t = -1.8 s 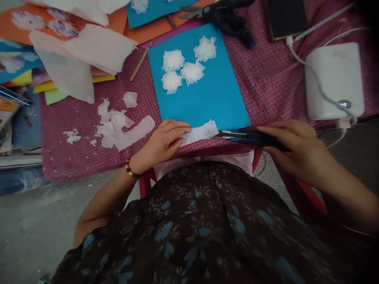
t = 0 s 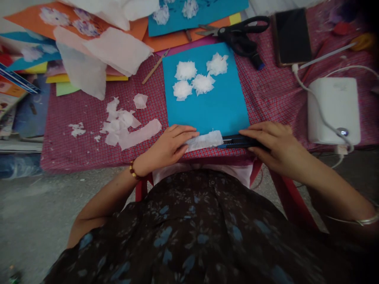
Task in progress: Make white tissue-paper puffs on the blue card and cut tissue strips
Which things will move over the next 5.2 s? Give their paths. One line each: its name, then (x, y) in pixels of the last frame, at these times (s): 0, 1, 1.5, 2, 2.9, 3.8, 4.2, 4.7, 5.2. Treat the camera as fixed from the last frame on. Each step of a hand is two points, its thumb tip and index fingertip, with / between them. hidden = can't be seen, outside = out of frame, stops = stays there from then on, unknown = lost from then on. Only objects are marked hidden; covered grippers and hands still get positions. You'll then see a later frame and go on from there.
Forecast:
blue utility knife: (240, 141) (240, 149) (239, 147) (237, 146) (233, 149) (235, 144) (234, 144) (227, 144) (228, 146)
left hand: (188, 145)/(202, 137) (196, 163)/(209, 136) (197, 164)/(209, 136) (200, 131)/(205, 120) (208, 137)/(211, 115) (192, 141)/(201, 125) (191, 141)/(201, 125) (191, 142)/(201, 125) (199, 139)/(205, 119)
right hand: (250, 146)/(236, 133) (252, 156)/(244, 142) (246, 151)/(237, 138) (243, 150)/(233, 138) (243, 153)/(232, 140) (243, 149)/(232, 136) (242, 148)/(231, 136) (233, 147)/(221, 136) (233, 151)/(223, 139)

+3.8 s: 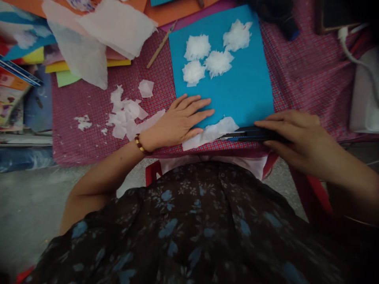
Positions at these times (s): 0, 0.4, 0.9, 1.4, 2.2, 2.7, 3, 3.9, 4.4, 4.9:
blue utility knife: (255, 135) (254, 134) (246, 135) (247, 137) (253, 145) (244, 142) (243, 140) (230, 152) (292, 120) (289, 96)
white tissue strip: (210, 134) (210, 134) (210, 134) (212, 135) (211, 135) (211, 135) (208, 136) (209, 136) (204, 139) (206, 150)
left hand: (205, 133)/(214, 114) (204, 133)/(214, 114) (204, 133)/(215, 113) (214, 130)/(220, 106) (214, 131)/(220, 106) (213, 129)/(220, 106) (214, 128)/(224, 108) (214, 129)/(221, 107) (191, 106)/(198, 102) (196, 155)/(204, 152)
right hand: (264, 140)/(253, 126) (264, 139)/(251, 126) (253, 138)/(239, 125) (252, 143)/(241, 129) (266, 153)/(258, 138) (253, 148)/(243, 134) (253, 146)/(241, 133) (240, 158)/(227, 144) (293, 141)/(299, 115) (291, 112)/(300, 93)

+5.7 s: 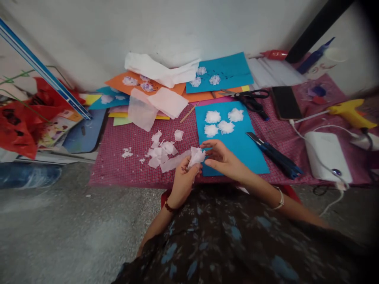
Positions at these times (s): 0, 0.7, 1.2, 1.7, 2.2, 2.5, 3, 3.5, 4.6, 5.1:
black scissors: (243, 95) (243, 95) (243, 95) (243, 97) (244, 99) (253, 92) (201, 164) (178, 156) (182, 152) (184, 151)
white tissue strip: (196, 156) (192, 154) (227, 148) (204, 153) (178, 163) (166, 159) (153, 151) (146, 150) (150, 151) (151, 150)
left hand: (200, 163)/(199, 161) (188, 155)/(190, 158) (225, 162)/(218, 143) (208, 156)/(205, 153) (176, 163)/(174, 159) (165, 161)/(163, 160) (150, 157)/(149, 160) (144, 149)/(145, 151) (149, 148)/(152, 152) (152, 148)/(153, 151)
right hand: (205, 161)/(204, 147) (206, 158)/(210, 159) (226, 147)/(231, 149) (260, 103)/(259, 93) (252, 105)/(247, 94) (258, 99)/(260, 87) (204, 177)/(192, 169) (176, 162)/(170, 161) (181, 157)/(177, 158) (179, 157)/(177, 156)

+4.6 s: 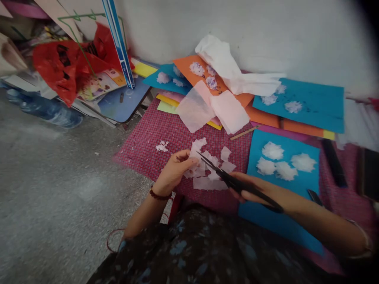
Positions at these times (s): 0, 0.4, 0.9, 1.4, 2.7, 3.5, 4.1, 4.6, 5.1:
black scissors: (228, 178) (229, 177) (228, 174) (227, 182) (258, 204) (278, 209) (236, 201) (224, 192) (227, 192)
white tissue strip: (195, 162) (197, 162) (197, 160) (195, 164) hidden (225, 161) (208, 176) (198, 170) (196, 166)
left hand: (198, 160)/(196, 163) (200, 161)/(198, 163) (197, 159)/(194, 164) (196, 162)/(192, 165) (199, 183)/(199, 179) (230, 166)/(227, 168) (209, 172)/(196, 169) (198, 165)/(187, 164) (192, 160)/(184, 157)
right hand: (241, 197)/(221, 184) (235, 193)/(220, 179) (231, 186)/(221, 177) (233, 200)/(219, 185) (276, 225)/(256, 218) (302, 242)/(273, 225) (248, 223)/(224, 196) (232, 212)/(217, 200) (237, 210)/(227, 213)

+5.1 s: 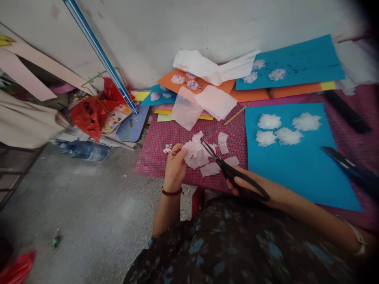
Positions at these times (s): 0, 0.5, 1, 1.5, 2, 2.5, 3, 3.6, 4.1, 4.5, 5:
black scissors: (226, 169) (223, 173) (223, 167) (224, 172) (224, 173) (224, 169) (263, 168) (277, 175) (251, 177) (231, 179) (228, 171)
white tissue strip: (217, 167) (217, 167) (217, 167) (217, 167) (217, 167) (217, 167) (217, 167) (225, 166) (213, 162) (200, 164) (196, 165)
left hand: (188, 150)/(183, 150) (196, 152)/(191, 153) (193, 154)/(190, 154) (194, 150)/(189, 149) (196, 150)/(192, 151) (199, 149)/(194, 153) (195, 151)/(195, 144) (222, 166)/(221, 169) (214, 165)/(207, 161) (200, 158)/(197, 164) (198, 160)/(196, 162)
right hand: (232, 177)/(231, 186) (226, 182)/(226, 187) (225, 176)/(229, 181) (230, 183)/(229, 189) (231, 185)/(229, 189) (229, 178)/(229, 183) (286, 182)/(263, 186) (298, 193)/(270, 187) unknown

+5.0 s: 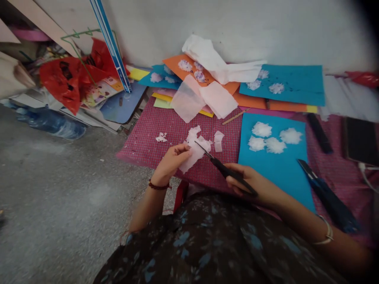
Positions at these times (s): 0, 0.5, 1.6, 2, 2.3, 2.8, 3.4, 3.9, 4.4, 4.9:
black scissors: (221, 168) (229, 175) (231, 176) (236, 176) (236, 175) (238, 174) (233, 171) (231, 166) (254, 174) (283, 179)
white tissue strip: (191, 158) (198, 144) (196, 148) (198, 148) (201, 147) (202, 147) (205, 146) (207, 145) hidden hidden
left hand: (195, 153)/(191, 155) (197, 148)/(194, 150) (197, 141)/(198, 142) (202, 142)/(204, 145) (206, 141)/(204, 148) (206, 140)/(206, 145) (209, 137)/(210, 141) (211, 137)/(211, 141) (191, 131)/(192, 131) (203, 134)/(199, 129)
right hand: (222, 178)/(217, 172) (236, 190)/(222, 175) (236, 189)/(222, 175) (240, 190)/(225, 173) (238, 188)/(224, 172) (239, 188)/(225, 172) (234, 184)/(223, 169) (232, 177)/(224, 169) (256, 184)/(241, 171) (294, 194)/(267, 176)

